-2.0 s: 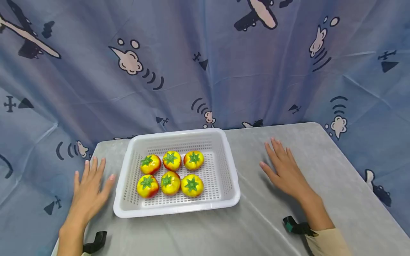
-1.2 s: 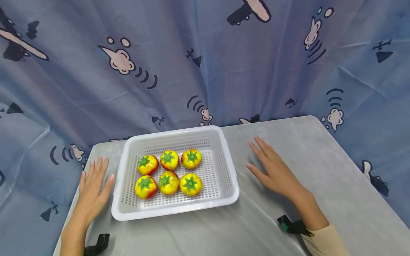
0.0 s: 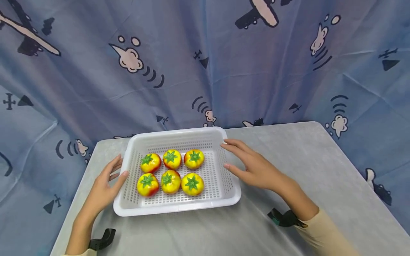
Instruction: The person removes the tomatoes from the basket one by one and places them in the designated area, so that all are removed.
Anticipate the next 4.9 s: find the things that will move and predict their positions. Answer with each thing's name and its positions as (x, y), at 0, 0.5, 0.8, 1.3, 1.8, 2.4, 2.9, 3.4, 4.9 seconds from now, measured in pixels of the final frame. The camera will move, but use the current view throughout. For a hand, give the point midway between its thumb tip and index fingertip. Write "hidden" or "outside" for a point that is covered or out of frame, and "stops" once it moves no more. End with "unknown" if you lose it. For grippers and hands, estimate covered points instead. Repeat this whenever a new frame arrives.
yellow-red tomato with green stem: (193, 184) (193, 184) (193, 184) (193, 184) (193, 184) (193, 184) (191, 185) (192, 186) (193, 173)
right hand: (229, 155) (216, 158) (207, 162) (199, 168) (191, 173) (188, 181) (191, 186) (193, 188) (196, 177)

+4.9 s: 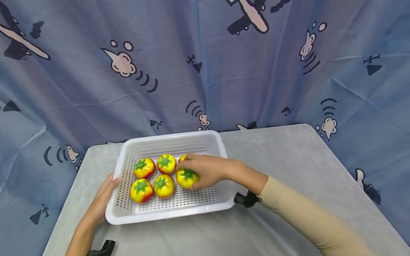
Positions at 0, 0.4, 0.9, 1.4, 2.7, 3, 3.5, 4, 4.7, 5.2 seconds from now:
yellow-red tomato with green stem: (188, 177) (192, 171) (195, 167) (198, 166) (221, 148) (231, 148) (238, 152) (239, 153) stops
right hand: (190, 181) (194, 173) (198, 169) (202, 167) (225, 149) (235, 147) (242, 150) (244, 151) stops

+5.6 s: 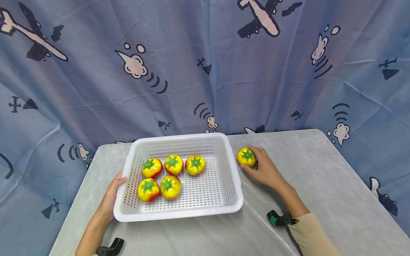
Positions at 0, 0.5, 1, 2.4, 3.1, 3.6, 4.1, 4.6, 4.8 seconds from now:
right hand: (252, 156) (252, 156) (254, 151) (225, 149) (198, 166) (183, 174) (176, 182) (172, 189) (173, 190)

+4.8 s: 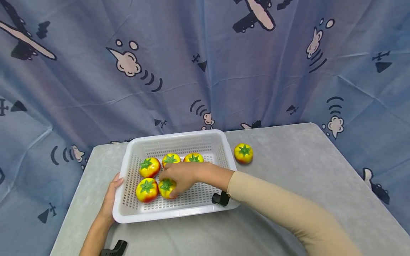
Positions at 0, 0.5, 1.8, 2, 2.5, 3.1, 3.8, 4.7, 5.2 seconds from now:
yellow-red tomato with green stem: (168, 188) (168, 188) (172, 190) (173, 191) (172, 187) (177, 182) (190, 171) (218, 155) (242, 149)
right hand: (172, 188) (170, 189) (175, 193) (176, 194) (174, 190) (180, 185) (194, 174) (222, 155) (246, 149)

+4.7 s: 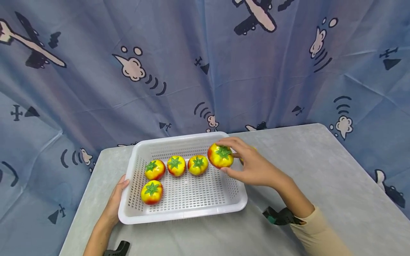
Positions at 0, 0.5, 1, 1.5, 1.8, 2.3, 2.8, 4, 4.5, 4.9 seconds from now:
yellow-red tomato with green stem: (220, 156) (243, 149) (257, 145) (264, 146) (265, 147) (269, 149) (268, 153) stops
right hand: (225, 156) (249, 150) (262, 146) (269, 146) (270, 147) (273, 150) (272, 153) (272, 154) (271, 153) (274, 150)

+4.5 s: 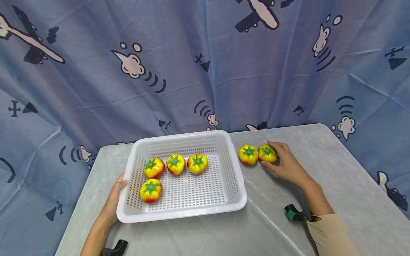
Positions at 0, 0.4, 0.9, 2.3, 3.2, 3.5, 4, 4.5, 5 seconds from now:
right hand: (272, 152) (274, 149) (271, 146) (234, 147) (208, 155) (198, 158) (184, 164) (168, 168) (155, 176)

